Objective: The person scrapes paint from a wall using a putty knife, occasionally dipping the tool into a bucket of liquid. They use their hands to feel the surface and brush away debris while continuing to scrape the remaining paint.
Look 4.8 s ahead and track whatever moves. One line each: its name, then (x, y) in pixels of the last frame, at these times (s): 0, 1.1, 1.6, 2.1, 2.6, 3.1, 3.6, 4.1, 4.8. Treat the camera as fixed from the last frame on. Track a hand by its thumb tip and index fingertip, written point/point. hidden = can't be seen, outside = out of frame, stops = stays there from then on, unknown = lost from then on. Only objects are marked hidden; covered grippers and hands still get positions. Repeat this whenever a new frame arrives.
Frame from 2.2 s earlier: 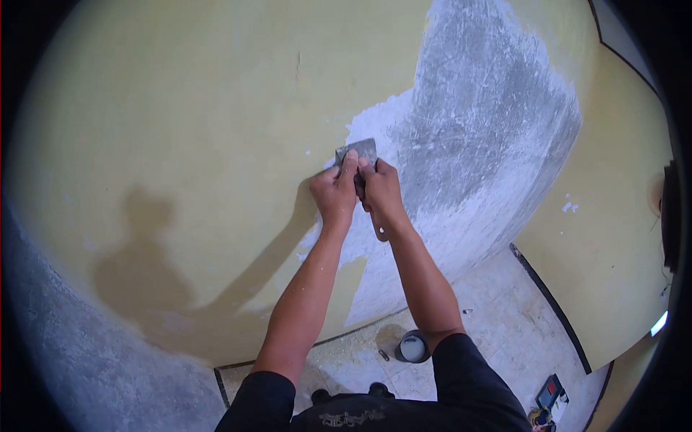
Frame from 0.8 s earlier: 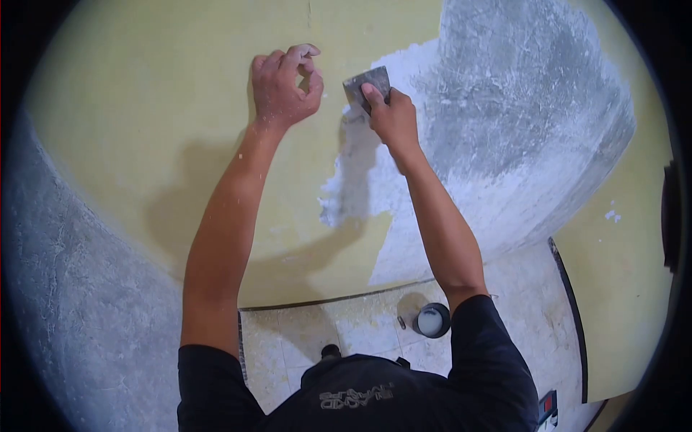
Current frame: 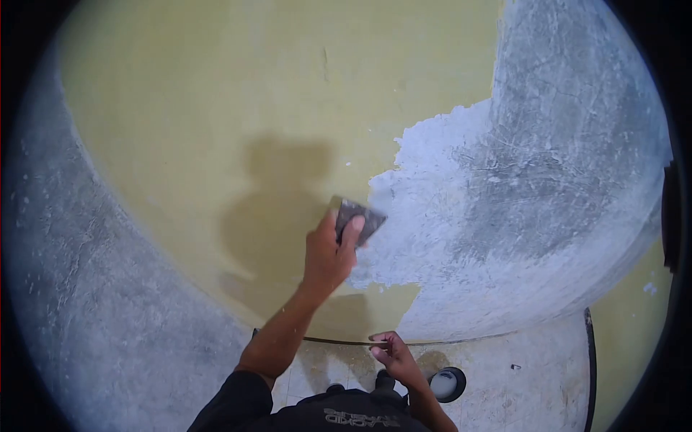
metal putty knife: (356, 227) (386, 223) (387, 216) (393, 202) (395, 212) (391, 206) (395, 203) (398, 207) (408, 196)
left hand: (361, 217)/(355, 222) (382, 198)/(386, 201) (381, 217)/(391, 223) (385, 198)/(412, 217) (390, 213)/(417, 230) (344, 276)/(355, 268) (346, 309)/(355, 301) (349, 316)/(357, 305) (354, 325)/(363, 310)
right hand: (373, 347)/(377, 337) (378, 288)/(402, 240) (379, 249)/(395, 211) (389, 242)/(403, 197) (391, 247)/(401, 205) (386, 239)/(396, 194) (389, 235)/(399, 190) (393, 240)/(404, 195) (408, 234)/(416, 185)

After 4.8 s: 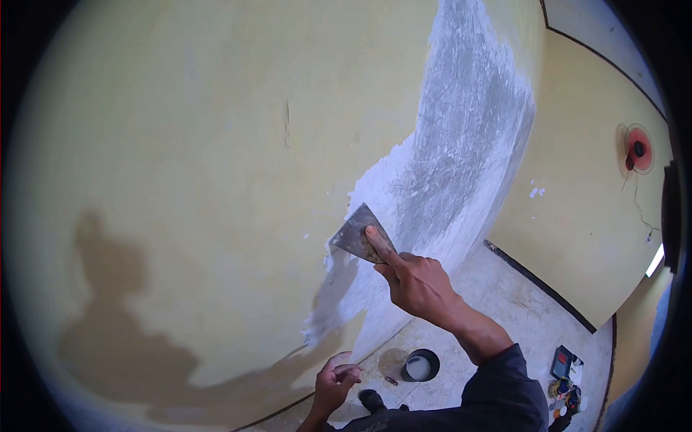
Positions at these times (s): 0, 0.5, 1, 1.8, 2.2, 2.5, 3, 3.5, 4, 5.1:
metal putty knife: (367, 240) (360, 217) (374, 195) (385, 232) (376, 233) (367, 231) (368, 238) (361, 237) (356, 243) (405, 179)
left hand: (356, 372)/(348, 357) (349, 370)/(338, 354) (344, 382)/(333, 366) (373, 423)/(356, 412) (349, 408)/(335, 392) (357, 395)/(344, 378) (362, 392)/(348, 371) (352, 393)/(338, 372) (360, 395)/(345, 371) (354, 421)/(338, 395)
right hand: (381, 271)/(373, 228) (372, 252)/(367, 204) (384, 232)/(385, 186) (397, 258)/(383, 227) (392, 261)/(374, 227) (385, 262)/(367, 228) (384, 270)/(367, 233) (377, 271)/(363, 237) (373, 273)/(359, 240) (413, 211)/(410, 174)

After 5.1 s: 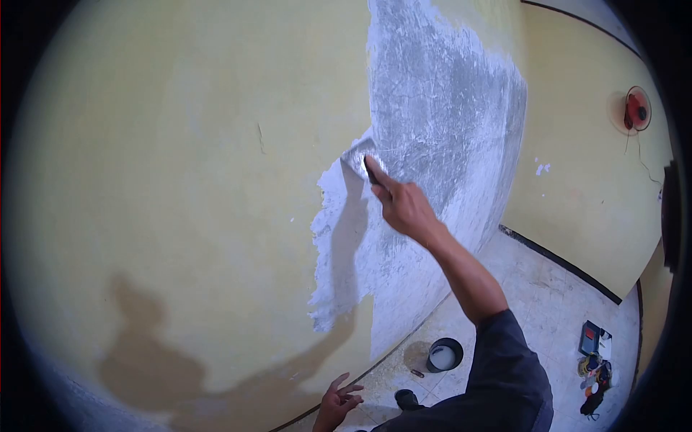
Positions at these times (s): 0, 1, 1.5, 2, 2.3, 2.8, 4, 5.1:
metal putty knife: (368, 165) (378, 151) (389, 167) (386, 144) (387, 152) (379, 147) (443, 341) (386, 154)
left hand: (361, 396)/(347, 374) (382, 386)/(365, 364) (391, 380)/(371, 359) (398, 367)/(379, 345) (404, 375)/(387, 352) (419, 374)/(403, 349) (334, 105)/(311, 69) (307, 137)/(314, 96)
right hand: (379, 191)/(372, 161) (390, 172)/(382, 143) (398, 185)/(389, 158) (401, 165)/(391, 140) (401, 172)/(388, 146) (394, 172)/(380, 145) (453, 346)/(444, 339) (399, 171)/(387, 146)

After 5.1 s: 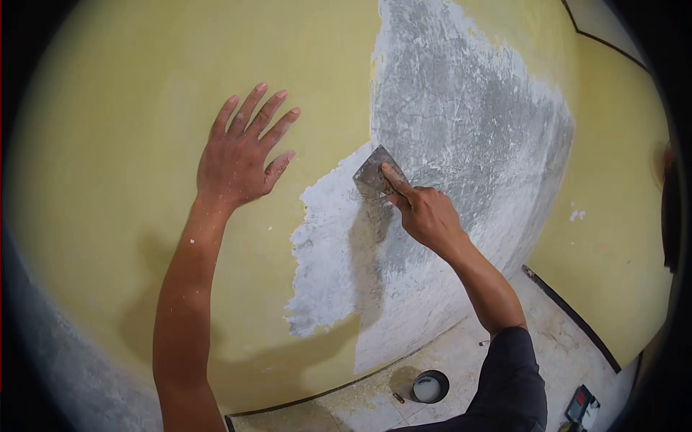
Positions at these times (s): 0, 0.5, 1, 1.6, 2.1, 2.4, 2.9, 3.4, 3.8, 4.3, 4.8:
metal putty knife: (383, 177) (379, 157) (377, 163) (376, 163) (378, 180) (375, 178) (369, 173) (362, 133) (363, 160) (362, 182) (357, 185)
left hand: (288, 151)/(297, 110) (287, 146)/(291, 104) (285, 148)/(286, 105) (283, 152)/(282, 111) (284, 154)/(283, 113) unknown
right hand: (394, 198)/(385, 169) (390, 179)/(382, 143) (391, 185)/(381, 153) (386, 185)/(380, 152) (388, 201)/(378, 169) (382, 195)/(372, 163) (379, 195)/(371, 160) (369, 162)/(366, 127) (370, 184)/(363, 149) (371, 202)/(362, 168) (367, 209)/(357, 174)

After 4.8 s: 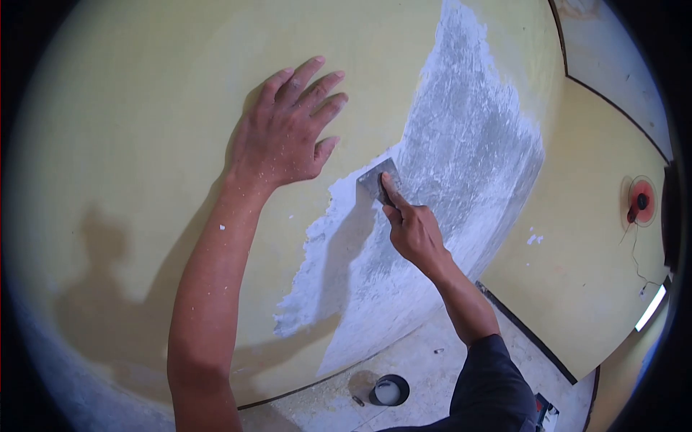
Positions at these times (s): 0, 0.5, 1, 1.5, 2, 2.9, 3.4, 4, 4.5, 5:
metal putty knife: (383, 185) (378, 160) (385, 173) (368, 191) (364, 192) (354, 184) (336, 417) (413, 413) (401, 403) (350, 370)
left hand: (331, 137)/(339, 98) (330, 140)/(341, 100) (329, 139)/(339, 103) (329, 139)/(339, 101) (330, 139)/(340, 101) (331, 140)/(347, 94) (348, 146)/(358, 95) (334, 418)/(318, 406) outside/(299, 421) (322, 405)/(313, 383)
right hand: (388, 209)/(386, 174) (381, 186)/(383, 150) (385, 197)/(388, 164) (372, 217)/(368, 183) (370, 218)/(368, 182) (351, 215)/(358, 175) (338, 423)/(338, 405) (417, 422)/(411, 410) (406, 412)/(402, 398) (351, 386)/(353, 364)

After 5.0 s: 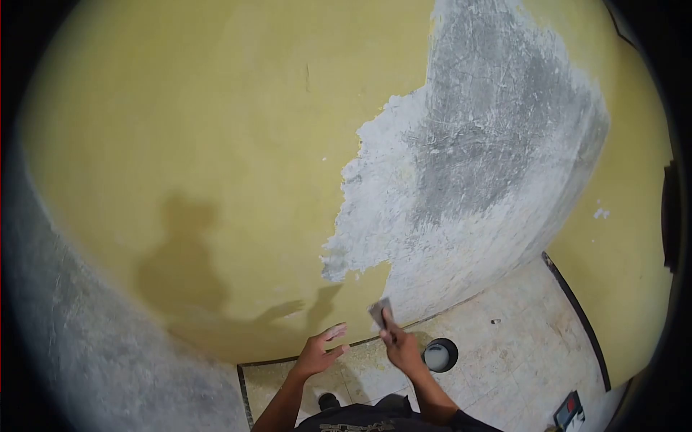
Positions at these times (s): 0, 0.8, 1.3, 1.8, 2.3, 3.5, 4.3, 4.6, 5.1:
metal putty knife: (384, 318) (382, 130) (386, 149) (392, 125) (405, 129) (415, 120) (415, 118) (418, 117) (430, 124)
left hand: (349, 349)/(346, 325) (300, 328)/(298, 316) (301, 335)/(301, 322) (295, 347)/(295, 333) (304, 346)/(304, 331) (296, 237)/(284, 213) (336, 97)/(346, 61) stops
right hand: (381, 334)/(388, 312) (383, 156)/(384, 129) (389, 168)/(389, 140) (396, 152)/(395, 123) (402, 143)/(408, 115) (416, 135)/(420, 109) (417, 135)/(422, 109) (420, 132)/(423, 107) (433, 134)/(434, 108)

